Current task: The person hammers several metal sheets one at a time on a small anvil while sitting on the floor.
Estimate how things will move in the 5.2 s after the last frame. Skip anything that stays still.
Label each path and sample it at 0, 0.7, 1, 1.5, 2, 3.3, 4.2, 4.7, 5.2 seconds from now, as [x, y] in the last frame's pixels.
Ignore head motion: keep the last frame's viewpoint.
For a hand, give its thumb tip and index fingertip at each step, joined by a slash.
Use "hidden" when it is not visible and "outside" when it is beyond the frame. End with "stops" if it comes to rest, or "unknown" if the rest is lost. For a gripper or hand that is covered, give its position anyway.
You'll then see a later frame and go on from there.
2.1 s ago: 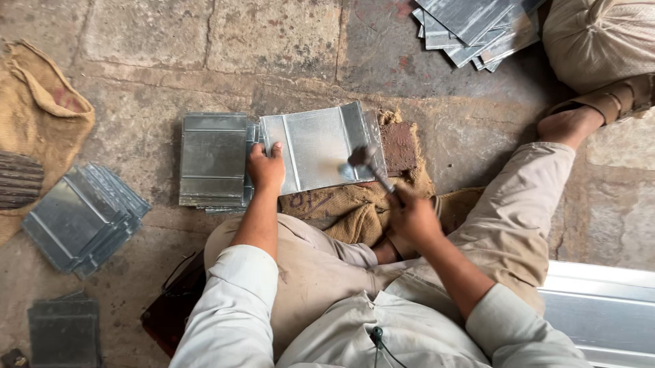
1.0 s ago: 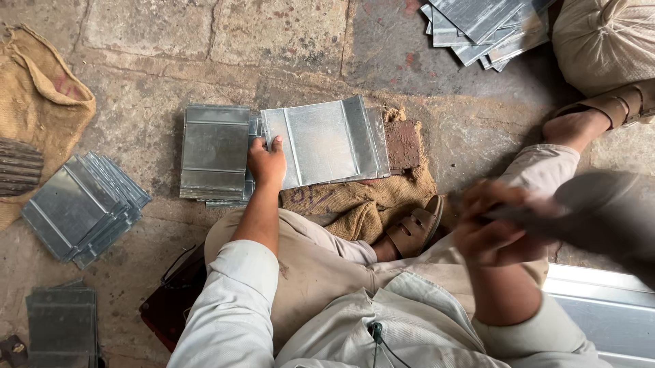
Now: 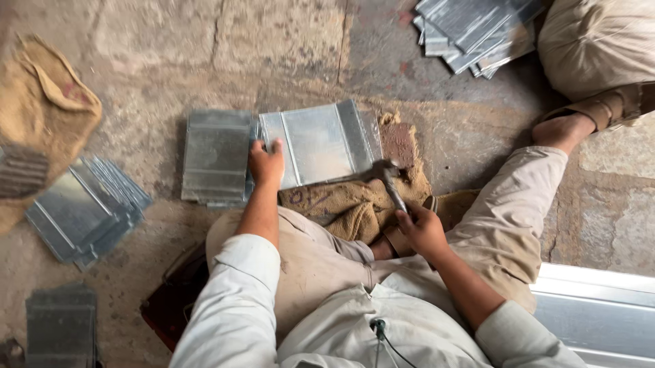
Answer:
ball-peen hammer: [392, 188] [545, 270] outside outside outside [525, 76] [564, 91] [565, 115] [516, 126]
ribbed galvanized metal sheet: [316, 143] [333, 127] [333, 124] [261, 94] [320, 66] [257, 63] [206, 82] [289, 79] [344, 98]
left hand: [278, 141]/[263, 144] [296, 142]/[282, 134] [293, 145]/[289, 141] [197, 147]/[192, 140] [252, 81]/[243, 69] [212, 96]/[193, 71] [48, 248]/[12, 189] [250, 117]/[242, 106] [303, 110]/[307, 115]
right hand: [398, 214]/[400, 204] [534, 284]/[531, 285] outside/[641, 325] outside outside [517, 66]/[507, 100] [546, 80]/[541, 104] [551, 107]/[546, 128] [502, 117]/[504, 132]

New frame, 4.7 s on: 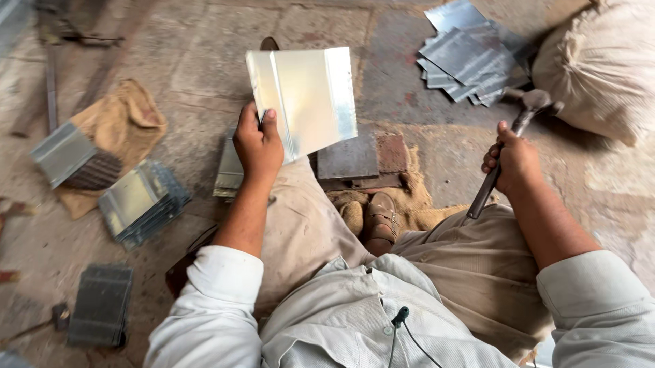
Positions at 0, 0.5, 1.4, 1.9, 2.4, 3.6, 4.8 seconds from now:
ball-peen hammer: [515, 130] [485, 144] [471, 139] [493, 139] [517, 173] [496, 190] [451, 205]
ribbed galvanized metal sheet: [304, 100] [356, 135] [339, 150] [339, 153] [364, 179] [373, 180] [365, 185]
left hand: [272, 111]/[268, 104] [319, 138]/[322, 142] [299, 154]/[302, 155] [306, 151]/[306, 151] [324, 166]/[327, 166] [235, 281]/[223, 252] [344, 186]/[322, 185]
right hand: [503, 124]/[502, 141] [473, 138]/[476, 150] [457, 129]/[460, 143] [483, 130]/[485, 145] [505, 164]/[506, 174] [487, 178]/[494, 193] [440, 203]/[446, 214]

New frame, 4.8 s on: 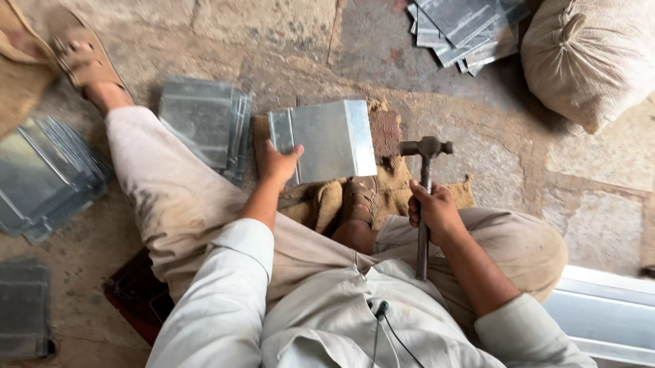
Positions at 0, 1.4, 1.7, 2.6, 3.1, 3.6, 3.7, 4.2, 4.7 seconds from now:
ball-peen hammer: [426, 184] [555, 156] [386, 102] [553, 91] [390, 103] [407, 140] [369, 137] [538, 199] [528, 134]
left hand: [300, 145]/[272, 141] [297, 138]/[265, 141] [295, 139]/[261, 138] [304, 144]/[274, 139] [298, 144]/[265, 128] [298, 146]/[257, 129] [293, 145]/[255, 127] [302, 140]/[262, 126] [297, 139]/[261, 123]
right hand: [414, 181]/[418, 192] [483, 151]/[462, 134] [390, 134]/[390, 144] [528, 115]/[503, 120] [393, 133]/[397, 145] [397, 163]/[393, 163] [379, 158]/[384, 164] [470, 177]/[447, 161] [498, 158]/[482, 139]

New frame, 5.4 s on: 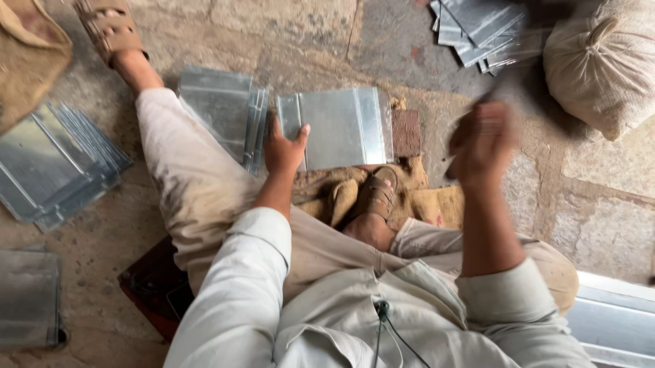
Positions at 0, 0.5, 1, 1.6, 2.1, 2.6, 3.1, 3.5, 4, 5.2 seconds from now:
ball-peen hammer: [512, 72] [384, 121] [461, 142] [526, 164] [518, 82] [395, 122] [423, 144] [537, 102] [409, 110] [384, 159]
ribbed galvanized metal sheet: [331, 128] [328, 125] [327, 127] [330, 122] [330, 127] [326, 121] [326, 122] [324, 121] stops
left hand: [310, 126]/[277, 112] [307, 124]/[269, 112] [307, 127]/[270, 117] [309, 124]/[276, 116] [310, 128]/[273, 116] [307, 127]/[268, 114] [306, 126]/[269, 119] [305, 128]/[269, 116] [306, 126]/[266, 112] [305, 124]/[263, 112]
right hand: [480, 116]/[465, 124] [389, 145]/[396, 150] [431, 166]/[427, 152] [460, 162]/[452, 149] [480, 134]/[480, 131] [402, 153]/[402, 156] [412, 163]/[410, 156] [524, 148]/[504, 126] [412, 148]/[411, 153] [403, 176]/[404, 166]

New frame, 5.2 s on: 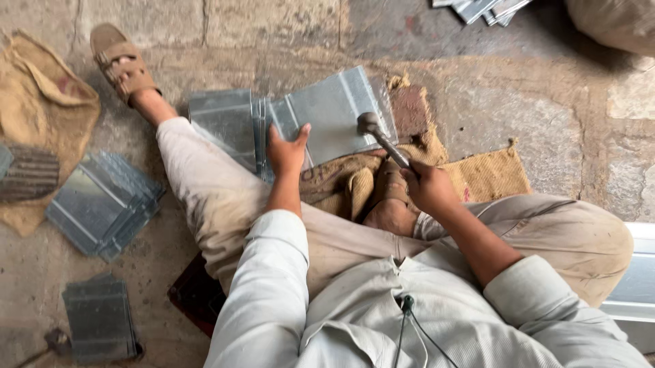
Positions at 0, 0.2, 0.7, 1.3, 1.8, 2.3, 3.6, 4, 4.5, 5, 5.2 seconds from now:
ball-peen hammer: [389, 146] [413, 96] [391, 145] [418, 149] [411, 148] [402, 126] [425, 132] [430, 135] stops
ribbed galvanized metal sheet: [326, 117] [328, 116] [323, 116] [328, 116] [325, 116] [332, 118] [339, 99] [311, 107] [347, 105] [343, 122] [338, 138]
left hand: [311, 127]/[272, 124] [311, 127]/[270, 124] [307, 125]/[270, 123] [308, 126]/[271, 123] [307, 124]/[271, 123] [313, 125]/[279, 121] [394, 89]/[366, 67] [324, 117]/[313, 92] [393, 139]/[372, 109] [310, 139]/[292, 130] [311, 144]/[291, 156]
right hand: [411, 159]/[411, 149] [427, 136]/[430, 126] [403, 166]/[405, 161] [418, 163]/[418, 160] [416, 168]/[418, 164] [407, 149]/[409, 140] [425, 145]/[421, 155] [423, 150]/[423, 160] [424, 147]/[423, 155] stops

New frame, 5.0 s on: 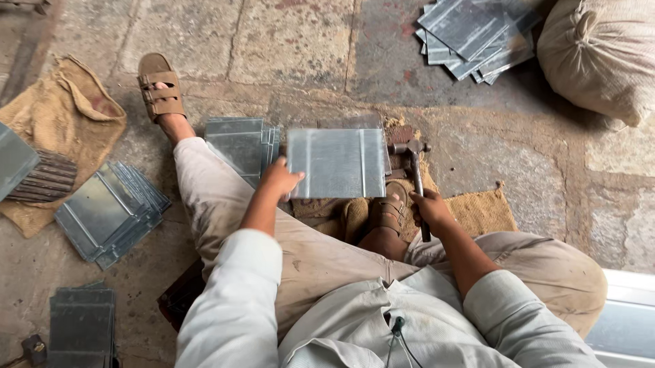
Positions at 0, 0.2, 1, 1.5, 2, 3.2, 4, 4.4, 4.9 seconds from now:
ball-peen hammer: [417, 178] [417, 178] [373, 149] [481, 134] [480, 45] [408, 110] [537, 72] [380, 168] [564, 167]
ribbed galvanized metal sheet: [336, 163] [330, 177] [325, 168] stops
left hand: [303, 175]/[287, 165] [304, 180]/[284, 190] [299, 165]/[272, 148] [300, 165]/[274, 146] [299, 166]/[273, 147] [299, 163]/[274, 147] stops
right hand: [412, 195]/[412, 199] [410, 193]/[411, 195] [387, 174]/[390, 167] [417, 157]/[418, 162] [448, 112]/[450, 121] [414, 143]/[416, 147] [502, 105]/[493, 106] [400, 186]/[403, 184] [467, 156]/[468, 156]

